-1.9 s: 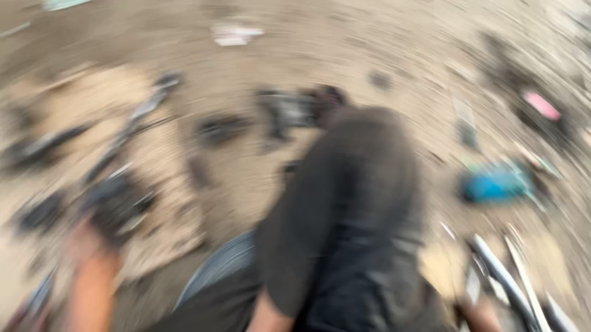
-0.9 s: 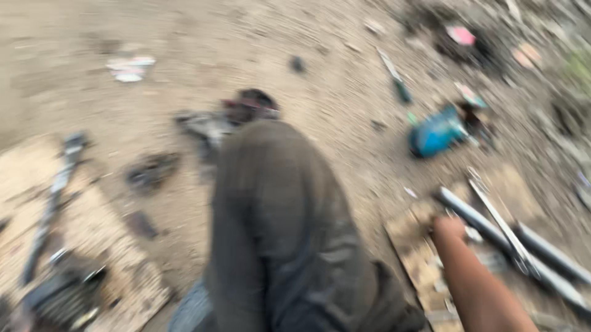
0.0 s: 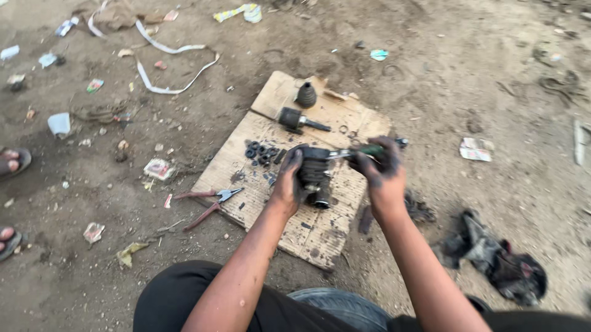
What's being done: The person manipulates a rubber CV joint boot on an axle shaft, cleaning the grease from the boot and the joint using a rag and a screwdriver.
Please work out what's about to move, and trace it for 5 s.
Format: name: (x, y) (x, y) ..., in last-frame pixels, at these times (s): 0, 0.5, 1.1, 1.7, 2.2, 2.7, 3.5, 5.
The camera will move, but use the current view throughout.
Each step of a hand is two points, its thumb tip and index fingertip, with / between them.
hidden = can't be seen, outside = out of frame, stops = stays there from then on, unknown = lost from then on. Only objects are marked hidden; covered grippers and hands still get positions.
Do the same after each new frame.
black ribbed rubber CV boot: (314, 168) (320, 158) (329, 157) (329, 154) (331, 151) (330, 150) (328, 152) (333, 149)
small green-handled screwdriver: (362, 151) (359, 154) (355, 154) (367, 155) (368, 153) (365, 156) (358, 154) (352, 163)
left hand: (299, 149)/(311, 145) (304, 140)/(313, 134) (316, 138)/(322, 132) (317, 136)/(319, 131) (316, 134)/(325, 124) (314, 132)/(322, 124) (321, 138)/(317, 126) (338, 170)/(325, 123)
right hand: (359, 154)/(368, 140) (363, 154)/(370, 151) (362, 156)/(360, 152) (373, 156)/(371, 151) (376, 157)/(376, 153) (375, 157)/(373, 155) (362, 159)/(363, 155) (354, 163)/(357, 168)

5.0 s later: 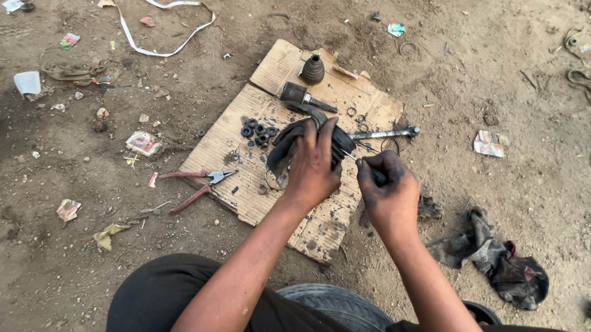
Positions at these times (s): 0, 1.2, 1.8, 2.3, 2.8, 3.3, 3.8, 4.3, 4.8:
black ribbed rubber CV boot: (339, 145) (349, 151) (320, 133) (332, 136) (328, 132) (338, 140) (350, 146) (349, 140) (336, 151)
small green-handled screwdriver: (360, 163) (363, 166) (361, 158) (361, 153) (367, 154) (359, 153) (360, 161) (402, 143) (377, 146)
dark greasy wiping rag: (286, 144) (303, 146) (275, 133) (283, 154) (293, 124) (281, 145) (294, 147) (303, 142) (340, 194)
left hand: (342, 168)/(332, 116) (338, 171)/(350, 131) (339, 151)/(310, 101) (348, 157)/(321, 106) (348, 151)/(320, 108) (349, 162)/(327, 112) (330, 167)/(350, 123) (369, 160)/(341, 109) (322, 126)/(351, 141)
right hand: (362, 164)/(365, 169) (362, 164)/(369, 168) (367, 161)/(368, 160) (367, 161)/(369, 159) (371, 160)/(371, 158) (364, 162)/(365, 162) (362, 164)/(366, 167) (407, 152)/(405, 138) (381, 157)/(378, 141)

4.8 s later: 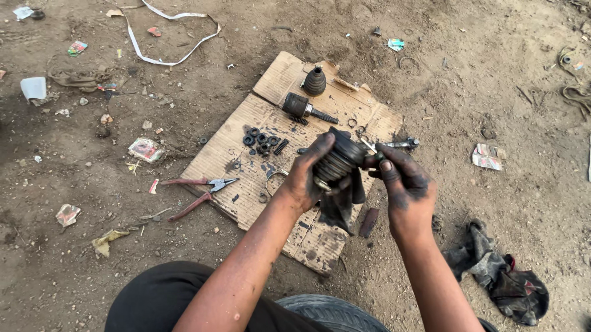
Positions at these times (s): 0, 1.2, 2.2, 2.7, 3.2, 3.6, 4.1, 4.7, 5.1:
black ribbed rubber CV boot: (338, 159) (328, 150) (341, 157) (331, 150) (347, 157) (350, 160) (350, 158) (343, 167) (333, 175)
small green-handled screwdriver: (379, 155) (370, 165) (374, 165) (373, 167) (367, 164) (367, 167) (367, 167) (380, 164) (370, 171)
dark greasy wiping rag: (342, 201) (339, 191) (349, 199) (347, 190) (350, 201) (331, 203) (329, 201) (309, 195) (301, 194)
left hand: (325, 134)/(353, 149) (305, 128)/(345, 142) (318, 133)/(351, 142) (305, 130)/(350, 147) (323, 133)/(362, 151) (335, 136)/(352, 138) (360, 154)/(339, 129) (340, 156)/(331, 141) (334, 161)/(328, 149)
right hand: (383, 165)/(380, 150) (376, 172)/(370, 160) (381, 171)/(376, 162) (381, 172)/(376, 163) (375, 172)/(371, 165) (377, 172)/(373, 164) (376, 175)/(371, 164) (394, 170)/(384, 162) (374, 174)/(369, 172)

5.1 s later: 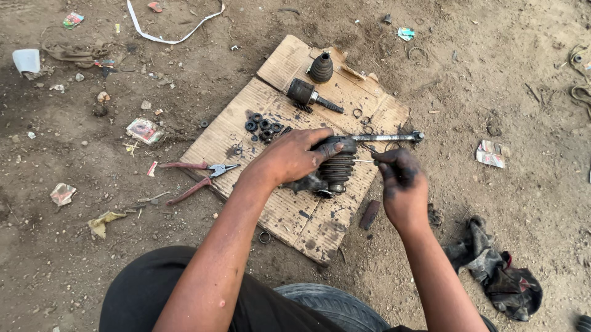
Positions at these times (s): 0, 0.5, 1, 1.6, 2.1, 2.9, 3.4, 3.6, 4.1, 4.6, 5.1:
black ribbed rubber CV boot: (338, 165) (344, 168) (341, 162) (374, 140) (346, 154) (341, 170) (344, 169) (340, 166) (350, 159) (365, 146) (389, 153)
small green-handled screwdriver: (376, 162) (374, 164) (386, 157) (400, 149) (392, 154) (378, 164) (364, 167) (361, 167) (387, 155) (413, 143) (412, 148)
dark greasy wiping rag: (305, 183) (301, 186) (298, 190) (331, 184) (307, 175) (305, 184) (312, 186) (307, 189) (325, 191) (324, 171) (341, 179)
left hand: (340, 150)/(334, 138) (346, 155)/(338, 144) (337, 150)/(331, 138) (352, 142)/(349, 141) (344, 145)/(328, 137) (343, 149)/(330, 144) (342, 154)/(334, 142) (339, 151)/(328, 142) (351, 147)/(334, 148) (339, 126)/(339, 136) (367, 165)/(362, 154)
right hand: (380, 165)/(376, 163) (381, 169)/(374, 161) (370, 173)/(361, 165) (418, 150)/(397, 155) (398, 157)/(397, 151) (384, 161)/(383, 160) (368, 168)/(371, 167) (365, 167)/(369, 163) (347, 184)/(346, 170) (425, 141)/(415, 150) (426, 149)/(414, 147)

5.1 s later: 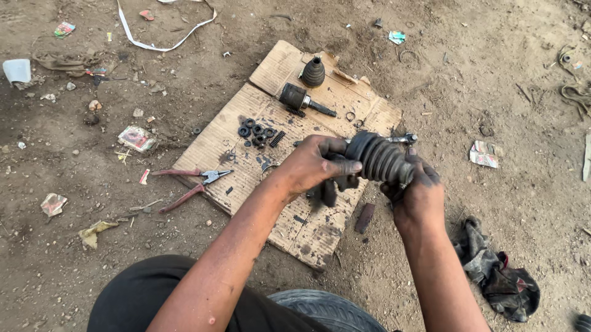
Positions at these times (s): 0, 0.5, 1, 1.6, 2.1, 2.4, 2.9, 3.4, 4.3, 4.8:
black ribbed rubber CV boot: (380, 159) (362, 168) (360, 171) (355, 155) (360, 147) (354, 147) (359, 156) (366, 187) (359, 178) (362, 181)
small green-handled screwdriver: (403, 154) (402, 160) (392, 164) (385, 170) (360, 181) (386, 176) (377, 177) (411, 171) (377, 185) (422, 161)
dark greasy wiping rag: (334, 184) (321, 189) (323, 192) (328, 149) (331, 154) (322, 177) (325, 180) (334, 194) (331, 192) (344, 172)
left hand: (359, 171)/(354, 160) (357, 162)/(348, 162) (356, 165)/(344, 170) (351, 150)/(342, 149) (355, 147)/(346, 154) (337, 133)/(335, 140) (342, 140)/(343, 146) (364, 182)/(346, 183) (359, 180)/(349, 176) (362, 192)/(350, 165)
right hand: (418, 155)/(405, 153) (415, 147)/(415, 158) (407, 148)/(410, 169) (397, 159)/(401, 175) (368, 169)/(375, 182) (402, 162)/(405, 179) (390, 161)/(396, 179) (427, 145)/(431, 167) (396, 154)/(400, 170) (443, 134)/(434, 155)

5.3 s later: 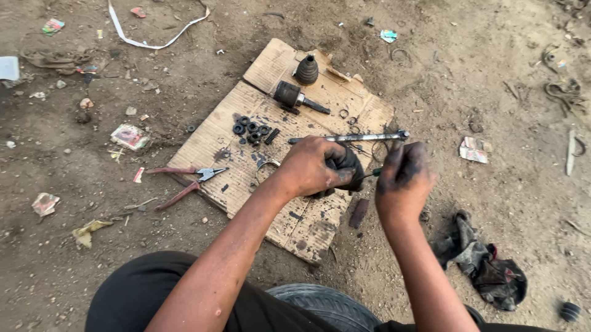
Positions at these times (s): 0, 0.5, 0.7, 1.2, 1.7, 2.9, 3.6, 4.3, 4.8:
black ribbed rubber CV boot: (351, 170) (349, 167) (355, 163) (343, 136) (348, 135) (344, 150) (351, 153) (353, 156) (348, 147)
small green-handled screwdriver: (377, 172) (374, 172) (383, 166) (408, 151) (404, 156) (410, 153) (387, 155) (374, 157) (369, 160)
dark greasy wiping rag: (328, 186) (327, 186) (333, 184) (321, 166) (323, 166) (316, 171) (322, 174) (324, 177) (326, 159)
left hand: (352, 182)/(342, 161) (351, 177)/(341, 160) (354, 165)/(344, 168) (331, 128)/(330, 135) (335, 134)/(332, 139) (336, 156)/(329, 145) (344, 163)/(333, 147) (346, 165)/(336, 152) (338, 162)/(338, 147)
right hand: (399, 141)/(402, 163) (395, 142)/(396, 157) (383, 147)/(389, 160) (397, 141)/(414, 147) (392, 152)/(385, 144) (396, 152)/(395, 136) (402, 165)/(382, 150) (392, 166)/(376, 157) (389, 166)/(370, 160)

